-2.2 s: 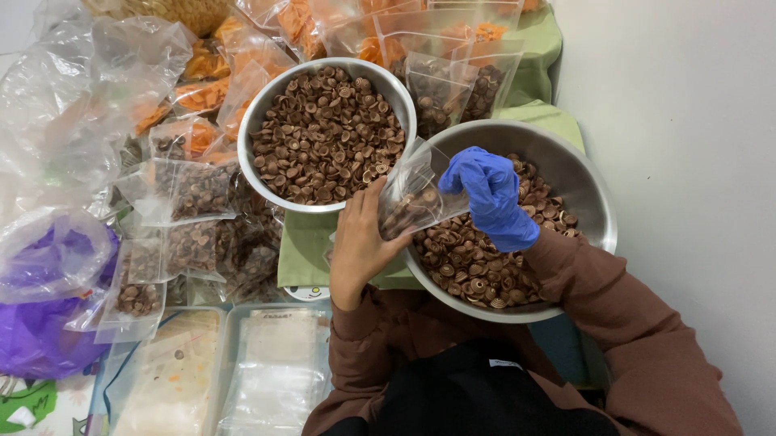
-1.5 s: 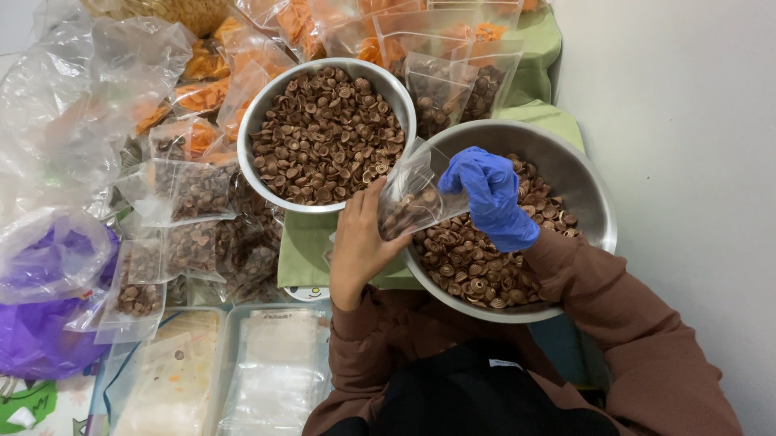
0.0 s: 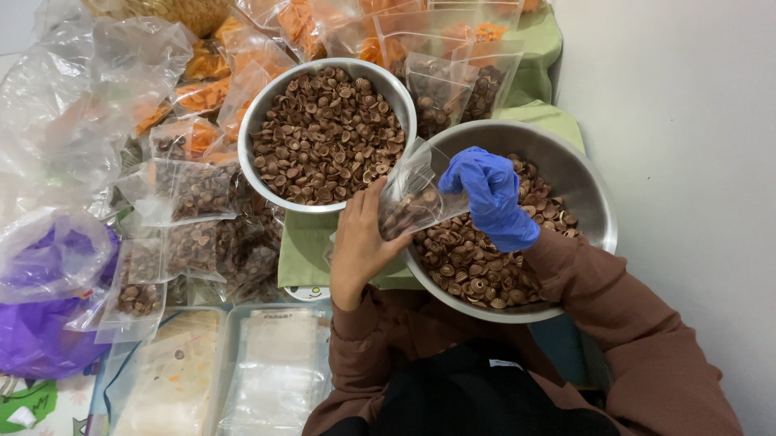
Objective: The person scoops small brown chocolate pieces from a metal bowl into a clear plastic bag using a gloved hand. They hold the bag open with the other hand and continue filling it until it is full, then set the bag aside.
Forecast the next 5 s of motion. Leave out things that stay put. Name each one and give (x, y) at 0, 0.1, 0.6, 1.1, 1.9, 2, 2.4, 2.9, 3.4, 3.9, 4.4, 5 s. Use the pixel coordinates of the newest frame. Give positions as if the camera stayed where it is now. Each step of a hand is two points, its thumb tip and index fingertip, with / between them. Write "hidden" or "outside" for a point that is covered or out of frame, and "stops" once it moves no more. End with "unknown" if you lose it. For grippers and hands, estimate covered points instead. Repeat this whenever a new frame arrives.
handful of brown chocolate pieces: hidden hidden hidden hidden hidden hidden hidden hidden hidden hidden (463, 179) (480, 150)
right hand: (453, 158)/(445, 189) (453, 159)/(445, 188) (453, 158)/(444, 186) (454, 158)/(445, 188) (447, 179)/(438, 161) (442, 199)/(430, 183) (418, 258)/(402, 210) (440, 310)/(432, 227) (430, 262)/(445, 234) (415, 218)/(430, 211) (431, 168)/(432, 156) (501, 104)/(474, 120)

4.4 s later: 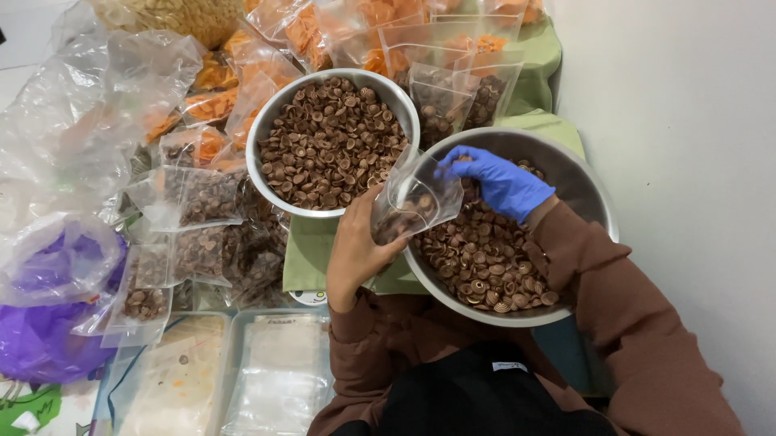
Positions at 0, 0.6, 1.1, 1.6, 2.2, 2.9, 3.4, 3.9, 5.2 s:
clear plastic zip bag: (404, 206) (414, 216) (417, 214) (415, 214) (412, 213) (369, 196) (363, 194) (367, 192) (402, 199)
handful of brown chocolate pieces: (467, 185) (483, 157) (475, 168) (467, 182) (440, 205) hidden hidden hidden hidden
left hand: (410, 240)/(383, 184) (424, 242)/(399, 189) (422, 243)/(399, 189) (422, 243)/(397, 189) (418, 241)/(394, 188) (394, 224)/(358, 177) (394, 219)/(348, 172) (393, 218)/(351, 170) (414, 230)/(382, 178)
right hand: (435, 175)/(437, 164) (503, 113)/(477, 128) (480, 127)/(470, 145) (478, 138)/(458, 150) (499, 140)/(425, 116) (467, 154)/(428, 129) (424, 196)/(424, 198) (421, 254)/(426, 204) (425, 243)/(441, 237)

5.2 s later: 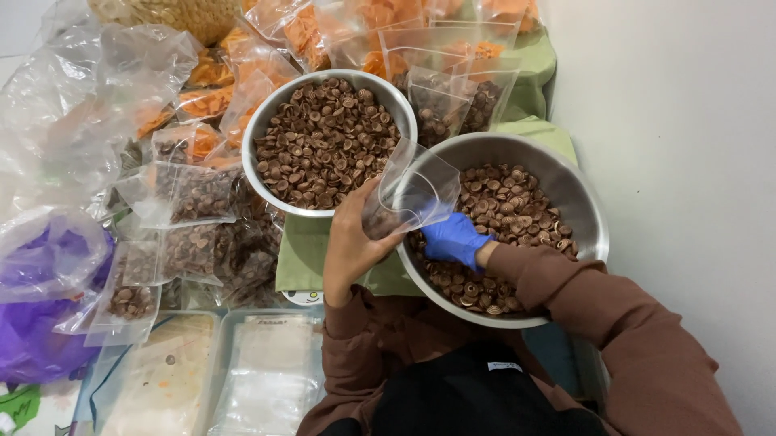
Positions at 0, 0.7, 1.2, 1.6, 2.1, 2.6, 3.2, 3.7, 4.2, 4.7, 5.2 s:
clear plastic zip bag: (399, 200) (397, 200) (402, 201) (406, 208) (409, 212) (409, 209) (409, 208) (385, 192) (400, 200) stops
handful of brown chocolate pieces: hidden (443, 183) (472, 143) (478, 147) (474, 162) (440, 196) (432, 206) hidden hidden hidden hidden
left hand: (410, 231)/(380, 178) (406, 232)/(378, 180) (407, 231)/(380, 180) (414, 240)/(387, 188) (416, 240)/(391, 190) (413, 240)/(389, 187) (414, 239)/(390, 188) (402, 222)/(360, 177) (410, 232)/(381, 181) stops
right hand: (420, 244)/(435, 239) (429, 203)/(418, 180) (486, 113)/(464, 116) (503, 116)/(477, 114) (496, 130)/(479, 140) (482, 152)/(456, 172) (512, 166)/(456, 128) (438, 174)/(441, 164) (451, 220)/(468, 183) (444, 230)/(456, 191) (447, 234)/(440, 210)

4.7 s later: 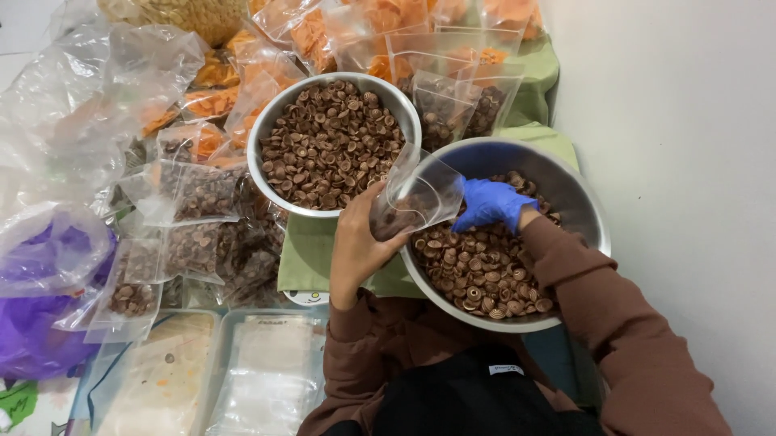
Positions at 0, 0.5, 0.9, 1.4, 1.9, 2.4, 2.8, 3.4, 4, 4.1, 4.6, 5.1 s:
clear plastic zip bag: (405, 200) (403, 201) (403, 201) (407, 209) (411, 209) (410, 208) (410, 207) (411, 205) (351, 186) (357, 188) (391, 191) (411, 200)
handful of brown chocolate pieces: hidden hidden (478, 215) (494, 153) (475, 170) (455, 190) (445, 198) (441, 199) hidden hidden hidden hidden
left hand: (412, 232)/(385, 182) (409, 233)/(383, 182) (410, 231)/(382, 181) (412, 236)/(387, 186) (419, 234)/(397, 186) (418, 234)/(394, 185) (416, 234)/(393, 185) (414, 233)/(392, 184) (381, 205)/(332, 170) (385, 206)/(336, 171) (407, 220)/(369, 178) (414, 231)/(389, 182)
right hand: (447, 231)/(459, 193) (450, 235)/(443, 211) (447, 212)/(433, 197) (495, 114)/(475, 123) (476, 135)/(463, 138) (476, 154)/(459, 163) (499, 150)/(466, 153) (514, 165)/(457, 122) (426, 209)/(423, 195) (426, 230)/(422, 201) (427, 265)/(421, 203) (408, 273)/(415, 220)

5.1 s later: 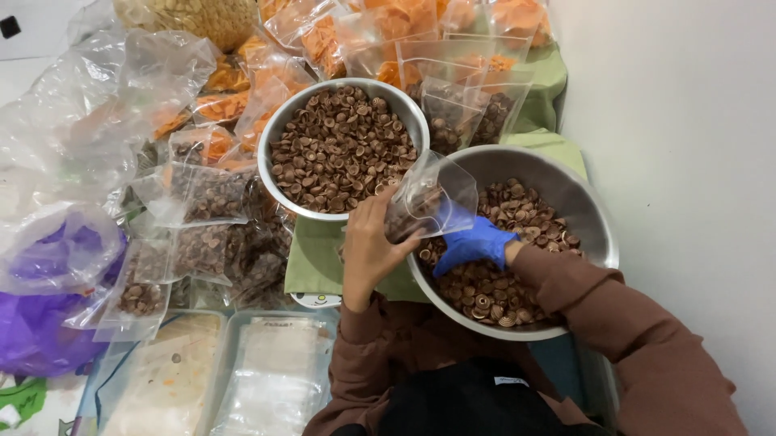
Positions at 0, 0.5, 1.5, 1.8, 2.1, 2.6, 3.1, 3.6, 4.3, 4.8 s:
handful of brown chocolate pieces: hidden hidden hidden hidden (460, 198) (478, 170) (502, 157) (485, 165) (465, 198) (456, 202)
right hand: (415, 277)/(423, 225) (417, 257)/(445, 229) (437, 246)/(461, 227) (440, 233)/(449, 223) (427, 212)/(425, 191) (477, 133)/(467, 151) (521, 124)/(495, 137) (511, 140)/(486, 147) (524, 165)/(465, 146) (536, 184)/(473, 152)

